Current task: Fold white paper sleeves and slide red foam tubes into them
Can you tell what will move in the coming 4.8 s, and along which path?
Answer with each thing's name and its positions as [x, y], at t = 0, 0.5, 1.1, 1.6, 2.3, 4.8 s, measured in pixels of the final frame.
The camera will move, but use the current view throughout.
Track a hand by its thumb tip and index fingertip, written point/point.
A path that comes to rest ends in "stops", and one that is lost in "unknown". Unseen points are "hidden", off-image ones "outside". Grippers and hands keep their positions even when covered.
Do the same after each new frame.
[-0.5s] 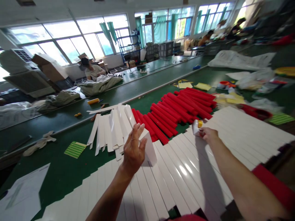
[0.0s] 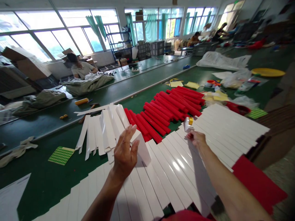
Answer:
long white paper box: [141, 147] [135, 152] [133, 150] [133, 144] outside hidden
left hand: [137, 141]/[132, 128] [137, 140]/[133, 126] [140, 142]/[124, 127] [138, 146]/[140, 131] [82, 172]/[68, 170] [143, 147]/[147, 141]
right hand: [191, 128]/[189, 130] [179, 127]/[184, 133] [135, 136]/[140, 136] [136, 138]/[145, 140] [141, 164]/[145, 160] [193, 125]/[181, 127]

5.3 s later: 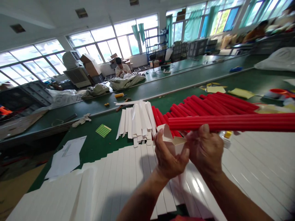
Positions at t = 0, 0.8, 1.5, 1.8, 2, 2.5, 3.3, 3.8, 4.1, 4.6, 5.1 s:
long white paper box: [171, 147] [175, 152] [178, 149] [179, 153] [175, 150] [162, 143] [166, 144] [164, 149] [164, 150] stops
bunch of red foam tubes: [230, 123] [206, 96] [190, 78] [188, 79] [170, 83] [163, 138] [164, 137] [164, 131] hidden hidden hidden
left hand: [186, 151]/[161, 131] [183, 149]/[155, 131] [185, 150]/[163, 132] [185, 149]/[164, 135] [180, 148]/[160, 133] [179, 148]/[152, 131] [174, 153]/[163, 129] [160, 132]/[154, 121] [165, 139]/[165, 130] [161, 136]/[168, 127] [163, 140]/[169, 132]

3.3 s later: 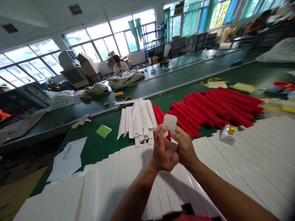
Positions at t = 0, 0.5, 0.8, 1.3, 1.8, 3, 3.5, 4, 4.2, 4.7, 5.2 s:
long white paper box: [170, 145] [169, 150] [169, 152] [169, 154] [169, 153] [170, 140] [172, 140] [166, 139] [169, 138] [169, 136] [171, 139]
bunch of red foam tubes: [168, 138] [168, 131] hidden hidden hidden hidden hidden hidden hidden hidden hidden
left hand: [180, 155]/[166, 129] [164, 133]/[157, 121] [170, 141]/[169, 130] [166, 137]/[172, 128] [167, 142]/[173, 132] [161, 132]/[164, 123] [166, 133]/[169, 125] [165, 131]/[166, 122] [169, 131]/[171, 123] [172, 133]/[165, 119] [174, 140]/[175, 126]
right hand: [170, 130]/[166, 128] [169, 128]/[167, 125] [175, 128]/[169, 128] [173, 140]/[167, 126] [171, 139]/[166, 125] [233, 131]/[232, 133] [232, 136]/[230, 137] unknown

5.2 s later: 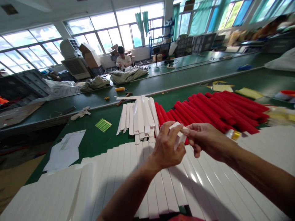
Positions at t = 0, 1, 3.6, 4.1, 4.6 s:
long white paper box: [179, 140] [93, 191] hidden hidden hidden
bunch of red foam tubes: hidden hidden hidden [183, 121] [173, 126]
left hand: [182, 142]/[184, 127] [107, 155]/[101, 153] [187, 133]/[171, 116] [188, 137]/[167, 118] [183, 135]/[164, 120]
right hand: [182, 132]/[186, 137] [188, 141]/[191, 138] unknown

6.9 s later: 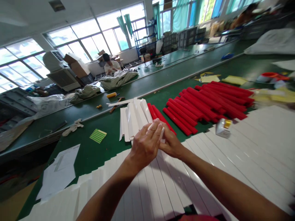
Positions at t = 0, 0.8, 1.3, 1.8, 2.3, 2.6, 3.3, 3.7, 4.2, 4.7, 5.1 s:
long white paper box: [161, 141] [166, 141] [164, 141] [157, 142] [159, 141] [156, 139] [161, 141] [136, 182] [100, 212] hidden hidden
long white paper box: hidden hidden hidden hidden hidden hidden hidden hidden hidden [133, 129] [159, 129]
left hand: [159, 137]/[164, 126] [159, 138]/[165, 126] [157, 138]/[163, 126] [155, 133]/[157, 122] [160, 134]/[163, 123] [159, 135]/[154, 119] [166, 145]/[160, 128] [138, 145]/[126, 136] [110, 171]/[102, 160] [136, 158]/[126, 127] [173, 147]/[159, 124]
right hand: [153, 141]/[153, 123] [233, 126]/[231, 129] [229, 128]/[227, 130] [215, 135]/[220, 138] [163, 127]/[163, 126] [155, 129]/[160, 127] [160, 137]/[165, 139] [146, 171]/[146, 163] [139, 144]/[133, 143] [149, 139]/[146, 143] [169, 119]/[163, 112]

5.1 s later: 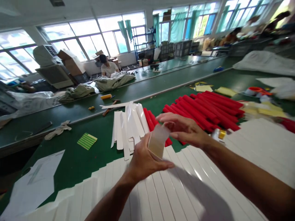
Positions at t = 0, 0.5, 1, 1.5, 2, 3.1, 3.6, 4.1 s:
long white paper box: [158, 141] [138, 145] [141, 148] [150, 149] [154, 158] [148, 162] stops
bunch of red foam tubes: hidden [164, 132] [165, 122] [186, 82] [153, 135] hidden hidden hidden
left hand: [172, 163]/[157, 135] [152, 137]/[137, 135] [156, 138]/[139, 135] [167, 146]/[145, 142] [167, 151]/[148, 142] [141, 147]/[139, 140] [143, 147]/[145, 136] [146, 146]/[148, 135]
right hand: [170, 131]/[164, 123] [159, 128]/[163, 127] [164, 118]/[166, 122] [163, 134]/[160, 118] [154, 156]/[147, 130] [150, 137]/[145, 137] [143, 156]/[143, 135] [139, 155]/[142, 134]

